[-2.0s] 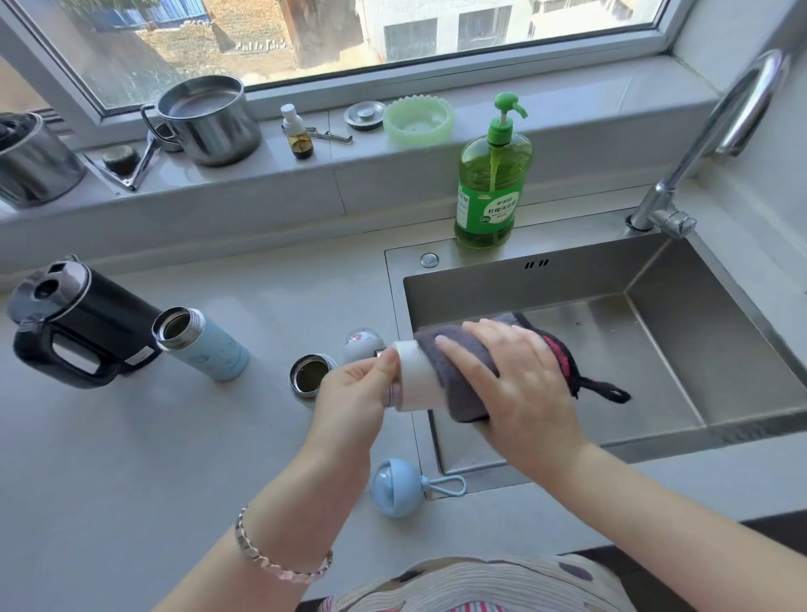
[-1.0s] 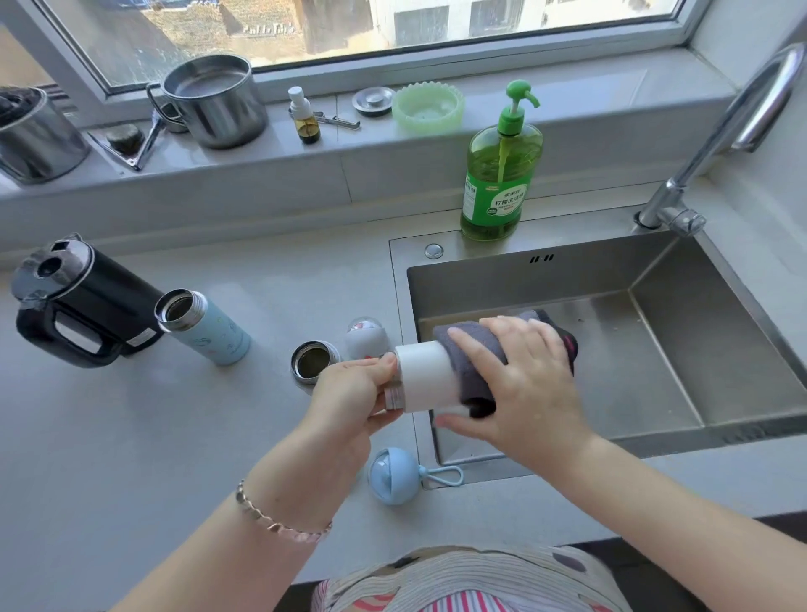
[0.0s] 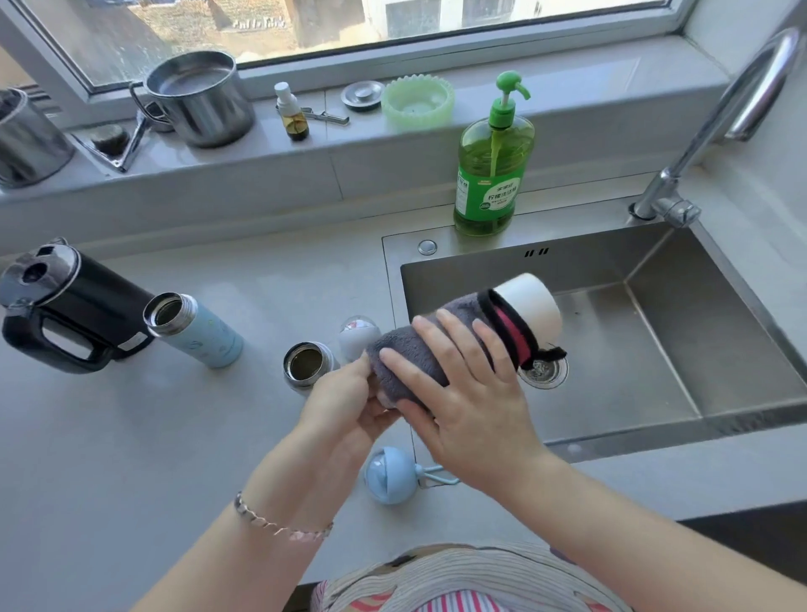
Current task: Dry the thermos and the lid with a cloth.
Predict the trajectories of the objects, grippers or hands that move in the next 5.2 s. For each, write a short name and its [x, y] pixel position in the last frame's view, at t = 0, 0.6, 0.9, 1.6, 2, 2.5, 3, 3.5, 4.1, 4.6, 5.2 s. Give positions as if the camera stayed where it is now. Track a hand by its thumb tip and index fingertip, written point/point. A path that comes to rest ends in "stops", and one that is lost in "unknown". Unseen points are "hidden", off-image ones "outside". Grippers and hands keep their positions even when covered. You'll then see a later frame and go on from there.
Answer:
dark grey cloth: [448, 343] [512, 328] [511, 334] [484, 416] [467, 405] [473, 412] [498, 426] [542, 415] [570, 404] [570, 402] [490, 358]
plain white thermos: [485, 328] [430, 369] [435, 378] [341, 420] [205, 391] [204, 379] stops
short patterned thermos: [310, 368] [310, 368] [310, 368] [310, 368] [310, 368] [310, 368] [315, 372] [416, 337] [458, 248] [460, 277] [448, 377]
left hand: [381, 349]/[399, 352] [356, 362]/[381, 369] [365, 378]/[391, 384] [271, 410]/[292, 449] [184, 379]/[179, 410] [210, 387]/[207, 355] [304, 398]/[305, 400] [367, 326]/[376, 329] [453, 291]/[472, 283] [431, 310]/[447, 310] [407, 359]/[429, 363]
right hand: [396, 392]/[391, 345] [496, 319]/[499, 292] [502, 335]/[503, 314] [466, 392]/[456, 382] [451, 391]/[438, 379] [455, 401]/[442, 395] [480, 413]/[471, 409] [523, 395]/[515, 387] [554, 384]/[547, 382] [556, 378]/[550, 377] [485, 337]/[473, 335]

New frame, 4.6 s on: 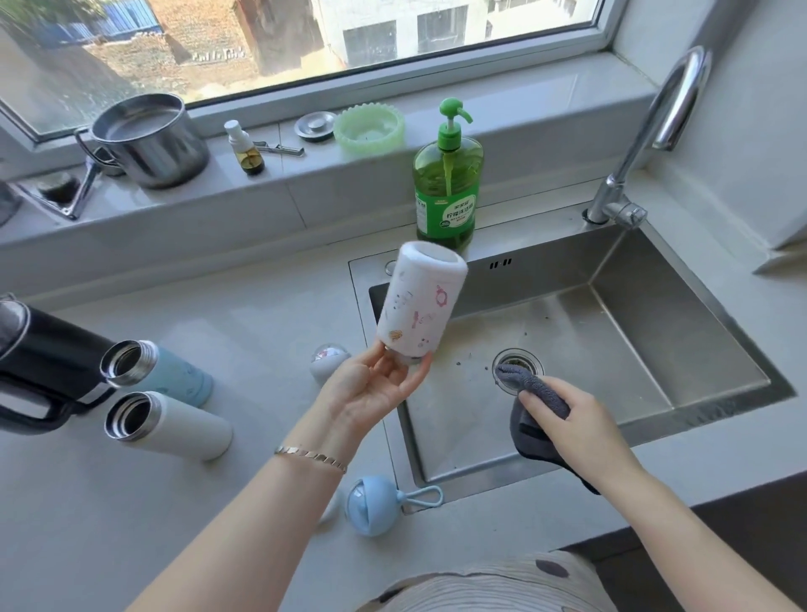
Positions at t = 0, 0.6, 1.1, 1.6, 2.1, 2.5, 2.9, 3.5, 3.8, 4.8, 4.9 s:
dark grey cloth: [537, 414] [454, 378] [451, 409] [425, 426] [442, 408] [461, 396] [420, 392] [419, 399] [439, 382] [437, 358] [439, 362]
short patterned thermos: [420, 300] [413, 402] [417, 414] [402, 445] [403, 418] [426, 423] [389, 412] [392, 419] [409, 405] [392, 381] [396, 391]
left hand: [393, 335]/[409, 334] [371, 389]/[392, 392] [391, 380]/[407, 402] [380, 410]/[407, 434] [374, 382]/[394, 405] [403, 441]/[417, 441] [373, 396]/[392, 410] [375, 380]/[388, 394] [383, 386]/[384, 410] [354, 385]/[372, 378] [357, 391]/[380, 390]
right hand: [522, 391]/[515, 390] [445, 359]/[437, 356] [452, 452]/[424, 365] [425, 471]/[392, 394] [439, 450]/[412, 367] [465, 452]/[395, 378] [406, 434]/[385, 399] [430, 411]/[392, 367] [437, 439]/[385, 357] [411, 368]/[437, 319] [414, 363]/[430, 320]

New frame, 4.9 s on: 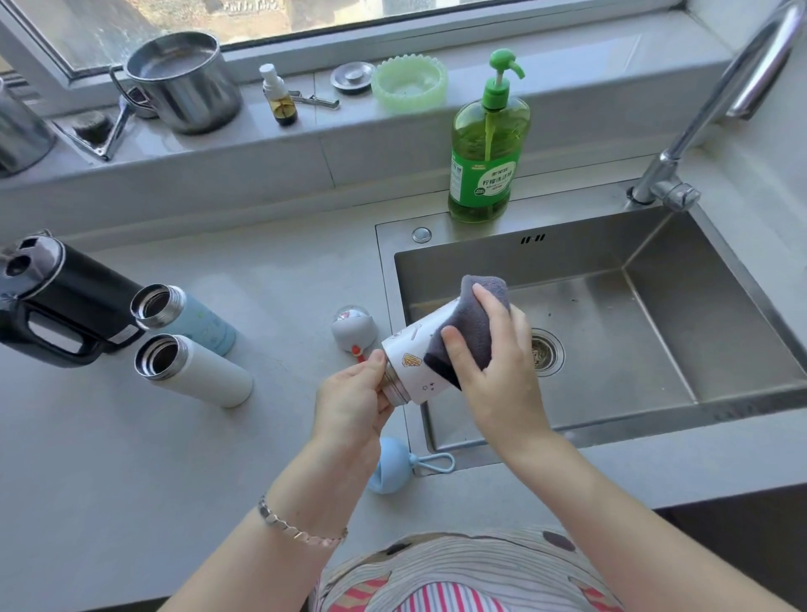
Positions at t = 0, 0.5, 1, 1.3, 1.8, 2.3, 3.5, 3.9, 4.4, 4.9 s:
dark grey cloth: [469, 328] [477, 357] [479, 396] [465, 417] [495, 431] [520, 375] [493, 374] [494, 358] [489, 365] [470, 355]
short patterned thermos: [422, 353] [422, 375] [282, 391] [226, 422] [221, 427] stops
blue domed lid with loop: [391, 464] [391, 464] [391, 464] [391, 464] [384, 463] [396, 391] [453, 370] [457, 390] [442, 396] [452, 387]
left hand: [382, 351]/[405, 352] [370, 372]/[385, 372] [260, 386]/[260, 417] [212, 429]/[211, 450] [390, 474]/[371, 411] [411, 398]/[376, 368] [488, 425]/[442, 315] [481, 423]/[451, 337] [485, 454]/[449, 348] [488, 435]/[455, 341]
right hand: [444, 326]/[463, 284] [450, 351]/[469, 321] [458, 374]/[475, 361] [445, 399]/[443, 398] [479, 404]/[473, 406] [539, 333]/[515, 352] [475, 307]/[442, 323] [465, 338]/[448, 332] [486, 333]/[444, 357] [440, 341]/[427, 346]

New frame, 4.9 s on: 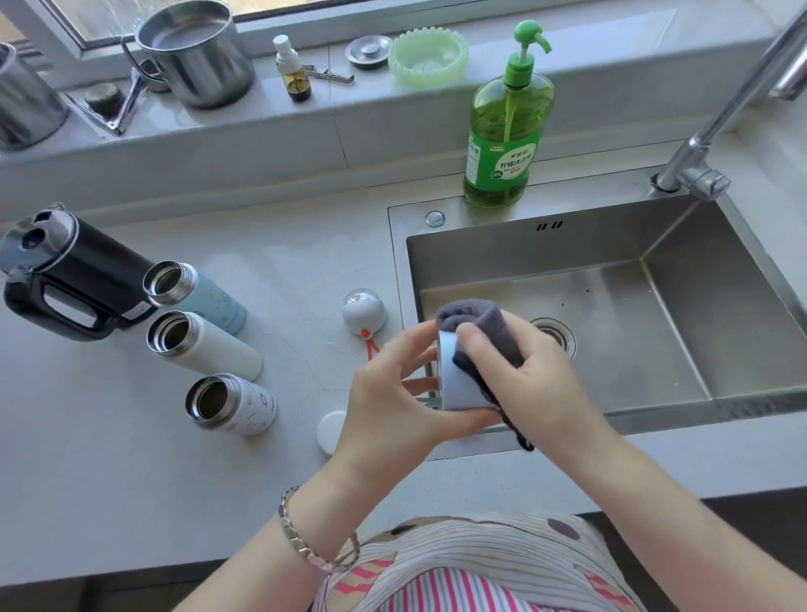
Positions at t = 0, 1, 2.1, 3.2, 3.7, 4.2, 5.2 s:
dark grey cloth: [484, 341] [486, 376] [453, 389] [477, 439] [520, 425] [486, 344] [496, 361]
blue domed lid with loop: [464, 374] [461, 405] [433, 418] [203, 464] stops
flat white lid: [332, 432] [332, 432] [332, 432] [332, 432] [361, 409] [456, 358] [461, 348]
left hand: [500, 423]/[469, 326] [483, 425]/[468, 350] [448, 452]/[436, 362] [294, 482]/[275, 439] [376, 424]/[354, 379] [497, 400]/[460, 301] [453, 337]/[476, 347]
right hand: [454, 325]/[440, 330] [469, 373]/[440, 348] [431, 382]/[430, 400] [468, 404]/[459, 411] [515, 389]/[506, 399] [462, 348]/[445, 313] [457, 386]/[456, 325]

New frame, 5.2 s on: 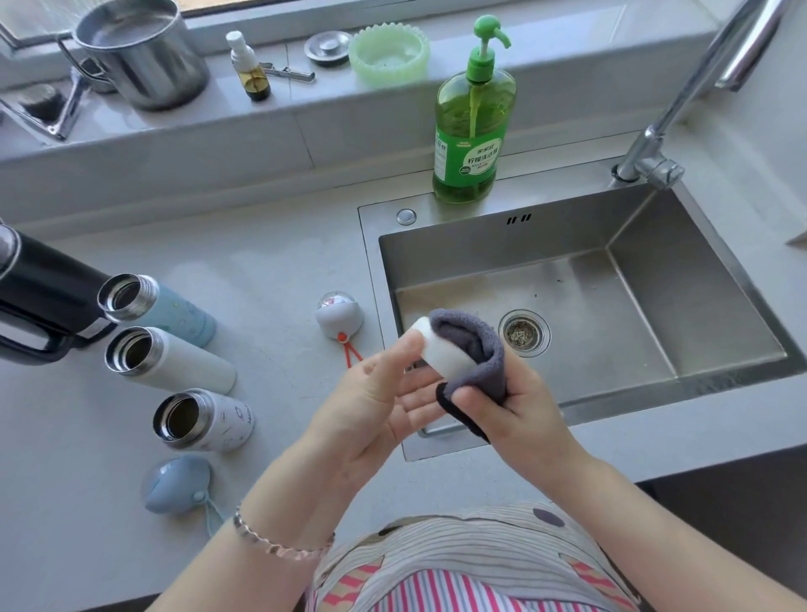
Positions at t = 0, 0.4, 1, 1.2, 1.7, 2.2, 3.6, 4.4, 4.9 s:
dark grey cloth: [474, 360] [455, 366] [465, 378] [467, 386] [457, 392] [467, 413] [485, 356] [424, 304] [460, 330]
flat white lid: [438, 348] [452, 395] [450, 410] [450, 397] [443, 403] [320, 442] hidden [240, 480] [240, 480]
white domed lid with red loop: [339, 315] [339, 315] [339, 315] [339, 315] [339, 315] [339, 315] [340, 311] [412, 341] [425, 337]
left hand: [429, 338]/[453, 346] [474, 404]/[452, 329] [465, 427]/[448, 350] [483, 440]/[454, 349] [478, 447]/[449, 353] [350, 468]/[317, 408] [349, 313]/[327, 293] [429, 368]/[404, 314] [449, 353]/[431, 306]
right hand: [436, 388]/[432, 325] [431, 354]/[425, 326] [440, 362]/[441, 344] [456, 368]/[444, 352] [440, 383]/[438, 362] [457, 362]/[445, 363] [485, 363]/[486, 334] [421, 288]/[385, 295] [444, 327]/[432, 288]

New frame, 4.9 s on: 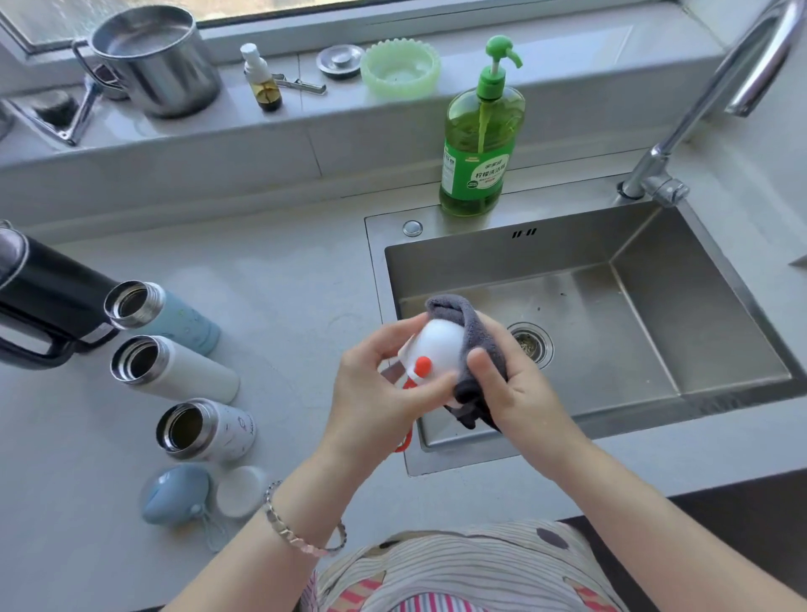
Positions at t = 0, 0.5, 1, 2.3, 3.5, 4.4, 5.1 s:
dark grey cloth: [473, 351] [469, 379] [499, 401] [493, 385] [327, 417] [543, 259] [537, 51]
white domed lid with red loop: [436, 356] [432, 372] [467, 392] [467, 395] [99, 434] [131, 415] hidden
left hand: [460, 372]/[442, 325] [467, 433]/[428, 350] [484, 428]/[462, 328] [474, 443]/[459, 341] [132, 437]/[81, 426] [401, 286]/[402, 285] [434, 161]/[431, 164]
right hand: [458, 349]/[444, 306] [448, 376]/[440, 332] [477, 349]/[452, 345] [463, 359]/[454, 342] [321, 388]/[326, 366] [532, 234]/[534, 230] [528, 57]/[538, 48]

